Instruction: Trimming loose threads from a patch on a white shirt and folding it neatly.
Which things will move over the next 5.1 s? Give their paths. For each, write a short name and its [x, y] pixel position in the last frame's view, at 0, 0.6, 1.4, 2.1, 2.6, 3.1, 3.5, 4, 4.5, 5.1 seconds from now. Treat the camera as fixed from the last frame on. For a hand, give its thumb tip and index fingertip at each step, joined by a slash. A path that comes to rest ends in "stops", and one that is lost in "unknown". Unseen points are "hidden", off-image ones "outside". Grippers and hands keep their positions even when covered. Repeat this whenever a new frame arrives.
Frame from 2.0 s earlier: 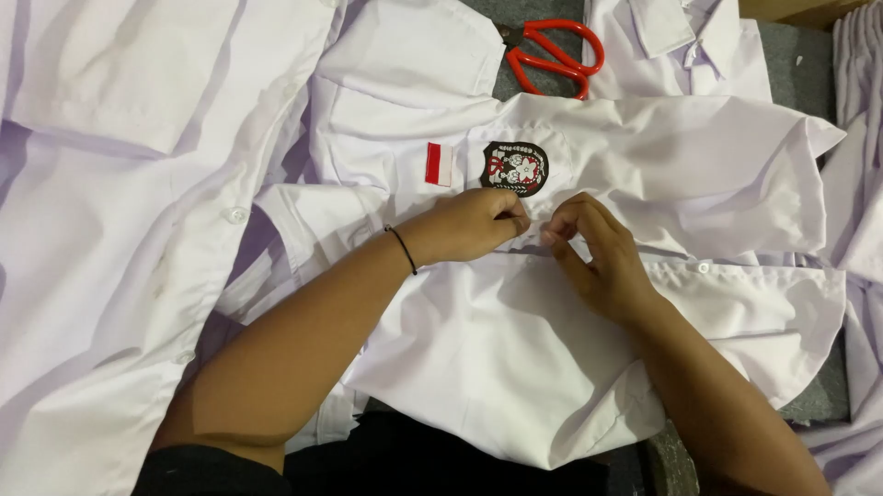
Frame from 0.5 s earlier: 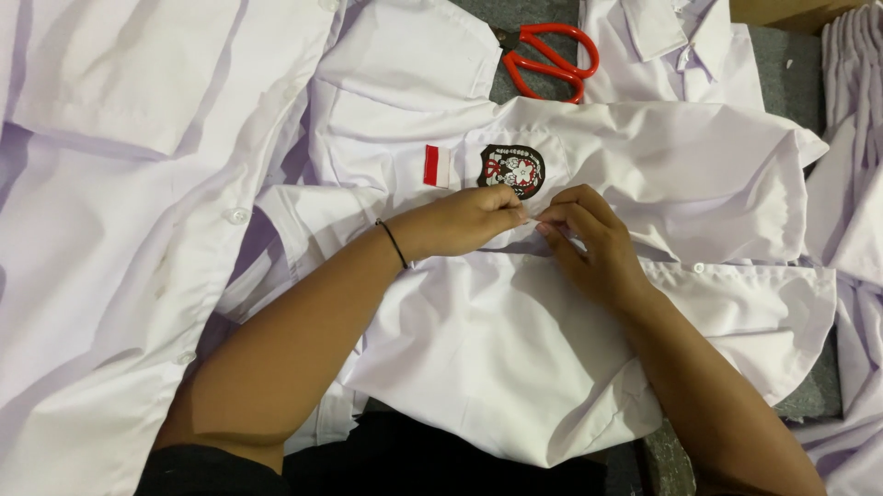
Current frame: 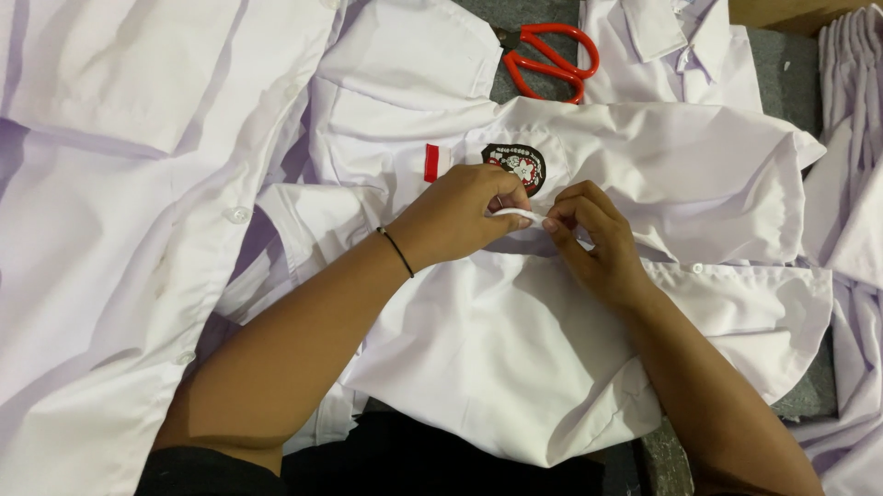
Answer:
red-handled scissors: [520, 47] [518, 44] [686, 120] [609, 284] [610, 286] [611, 287] [612, 285] [614, 285] [657, 123] [547, 47]
white shirt with black crest patch: [541, 259] [530, 254] [525, 257] [531, 256] [532, 257] [532, 256] [532, 256] [531, 255] [527, 254] [524, 250]
left hand: [520, 224]/[522, 211] [518, 218]/[514, 212] [520, 210]/[513, 198] [520, 206]/[501, 206] [532, 204]/[509, 197] [532, 204]/[511, 196] [527, 205]/[511, 197] [531, 204]/[511, 197] [518, 211]/[516, 186] [525, 209]/[534, 204]
right hand: [548, 218]/[549, 222] [546, 89]/[550, 45] [687, 158]/[684, 154] [578, 349]/[630, 286] [579, 350]/[629, 285] [587, 350]/[634, 282] [588, 350]/[632, 281] [591, 349]/[634, 288] [626, 149]/[685, 158] [549, 71]/[564, 33]

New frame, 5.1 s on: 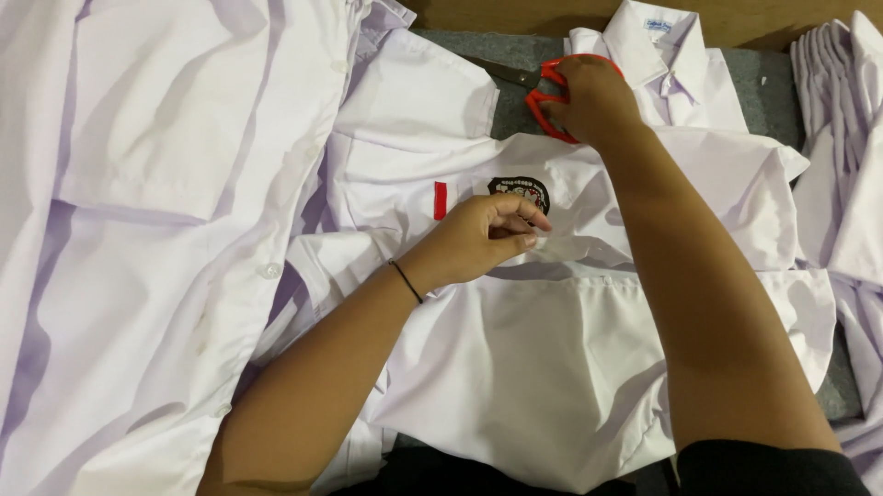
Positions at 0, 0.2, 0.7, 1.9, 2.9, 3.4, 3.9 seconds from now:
left hand: [538, 240]/[546, 234] [533, 243]/[549, 238] [522, 233]/[539, 228] [533, 262]/[533, 257] [526, 257]/[539, 261] [532, 249]/[542, 253] [536, 251]/[543, 249]
right hand: [544, 104]/[555, 69] [546, 112]/[557, 83] [584, 267]/[585, 252] [561, 275]/[554, 275] [546, 273]/[542, 267] [546, 268]/[540, 262] [547, 262]/[545, 259]

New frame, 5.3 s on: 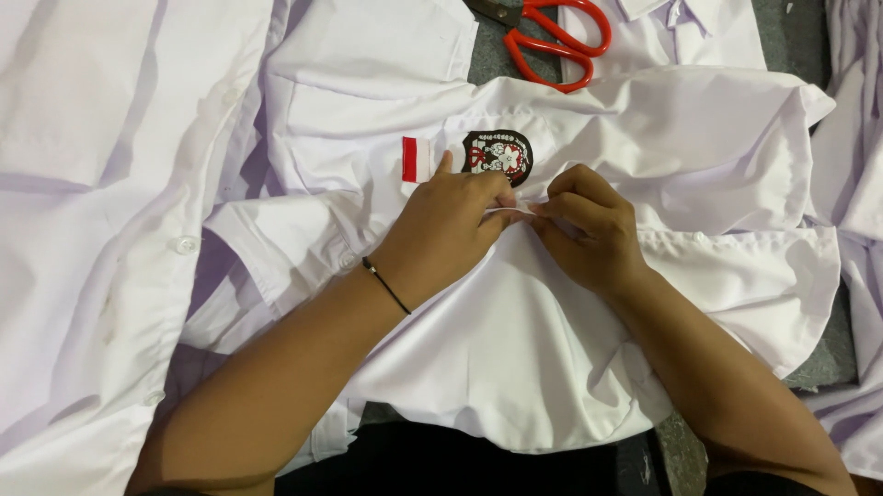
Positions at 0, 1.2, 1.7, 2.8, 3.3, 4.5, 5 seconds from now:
white shirt with black crest patch: [520, 234] [521, 231] [518, 243] [516, 267] [440, 283] [464, 260] [461, 263]
left hand: [515, 218]/[511, 205] [502, 204]/[523, 203] [494, 259]/[491, 256] [185, 253]/[190, 205] [71, 283]/[42, 189] [535, 248]/[531, 242] [528, 256]/[547, 253]
right hand: [530, 204]/[539, 213] [530, 207]/[533, 207] [545, 225]/[542, 226] [601, 247]/[611, 249] [582, 248]/[560, 231] [759, 196]/[741, 198] [731, 113]/[741, 118]

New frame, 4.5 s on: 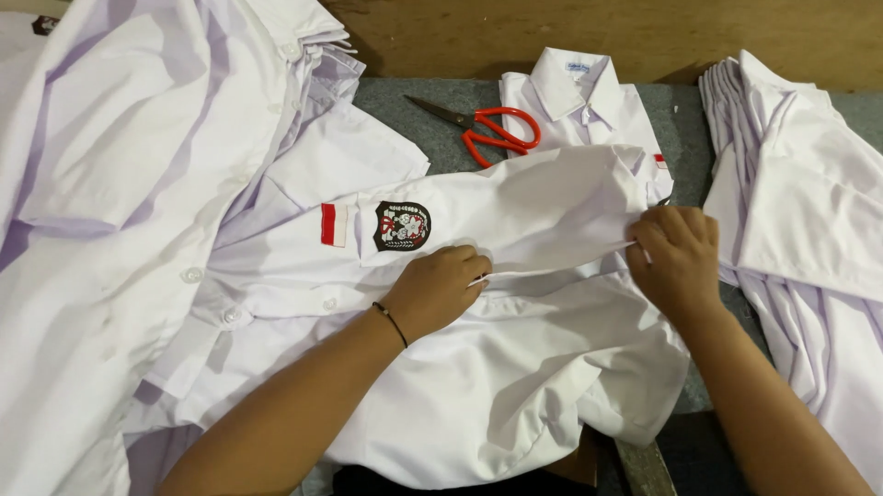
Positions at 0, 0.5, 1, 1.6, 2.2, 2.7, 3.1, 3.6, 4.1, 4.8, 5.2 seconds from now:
left hand: [484, 283]/[481, 280] [481, 292]/[496, 289] [473, 295]/[497, 286] [471, 300]/[502, 294] [471, 297]/[477, 295] [469, 276]/[476, 273] [484, 268]/[481, 262] [487, 272]/[483, 269] [485, 275]/[487, 278] stops
right hand: [651, 238]/[638, 240] [612, 179]/[624, 183] [667, 173]/[672, 183] [629, 151]/[643, 148] [597, 206]/[583, 204] [499, 308]/[497, 290] [497, 308]/[492, 292] [498, 291]/[496, 282] [498, 291]/[495, 280] [497, 284]/[502, 281] [496, 282]/[503, 282]

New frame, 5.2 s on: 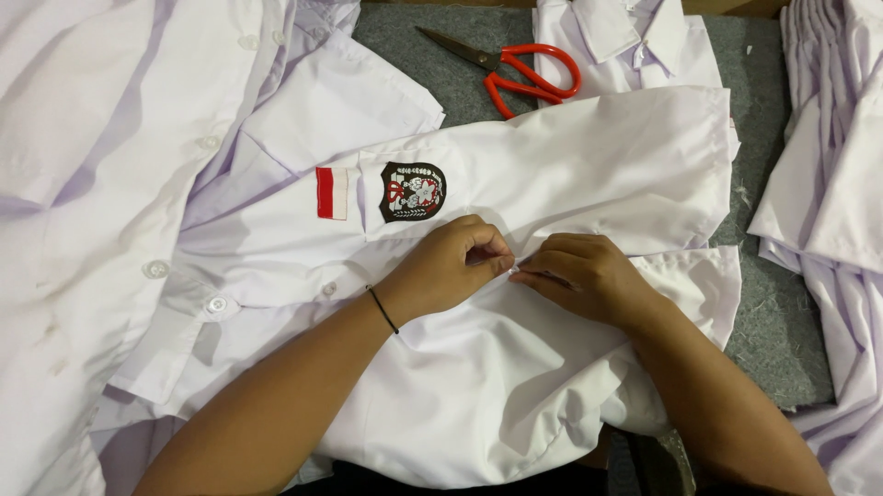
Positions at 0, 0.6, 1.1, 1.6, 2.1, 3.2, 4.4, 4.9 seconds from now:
left hand: [506, 264]/[506, 263] [501, 270]/[508, 268] [501, 259]/[501, 259] [499, 256]/[502, 254] [499, 254]/[502, 251] [501, 252]/[510, 250] [495, 266]/[500, 271] [476, 260]/[501, 270]
right hand: [519, 271]/[527, 271] [517, 265]/[516, 253] [524, 260]/[527, 259] [520, 254]/[523, 252] [526, 254]/[528, 254] [526, 247]/[523, 251] [597, 257]/[596, 229] [649, 244]/[631, 238]

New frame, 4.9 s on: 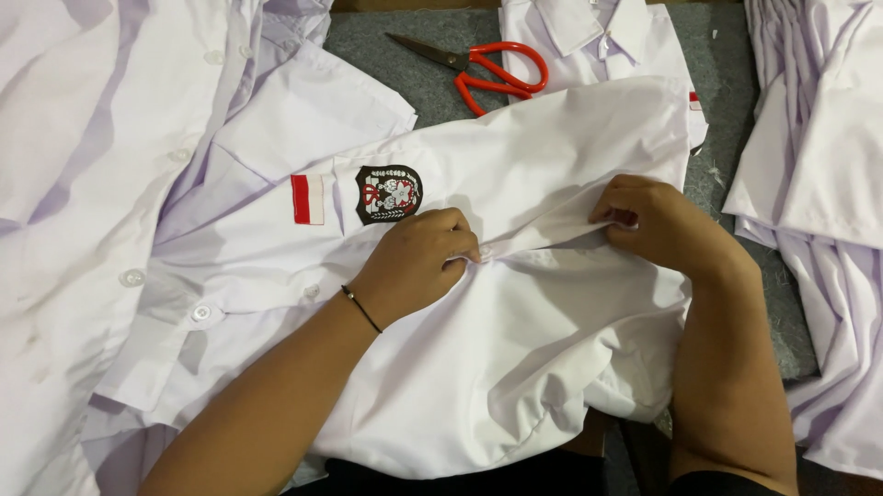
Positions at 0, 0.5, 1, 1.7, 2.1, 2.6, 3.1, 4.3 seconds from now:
white shirt with black crest patch: [418, 271] [420, 272] [417, 274] [417, 278] [420, 279] [429, 286] [429, 290] [439, 303]
left hand: [450, 254]/[475, 262] [452, 260]/[477, 261] [492, 272]/[498, 261] [486, 274]/[495, 264] [487, 276]/[496, 265] [499, 281]/[508, 275] [503, 284]/[512, 279] [581, 377]/[563, 301]
right hand: [620, 229]/[601, 224] [738, 171]/[709, 166] [667, 157]/[673, 185] [663, 226]/[663, 179] [696, 214]/[692, 185] [719, 247]/[719, 226] [755, 295]/[697, 318] [731, 315]/[724, 319]

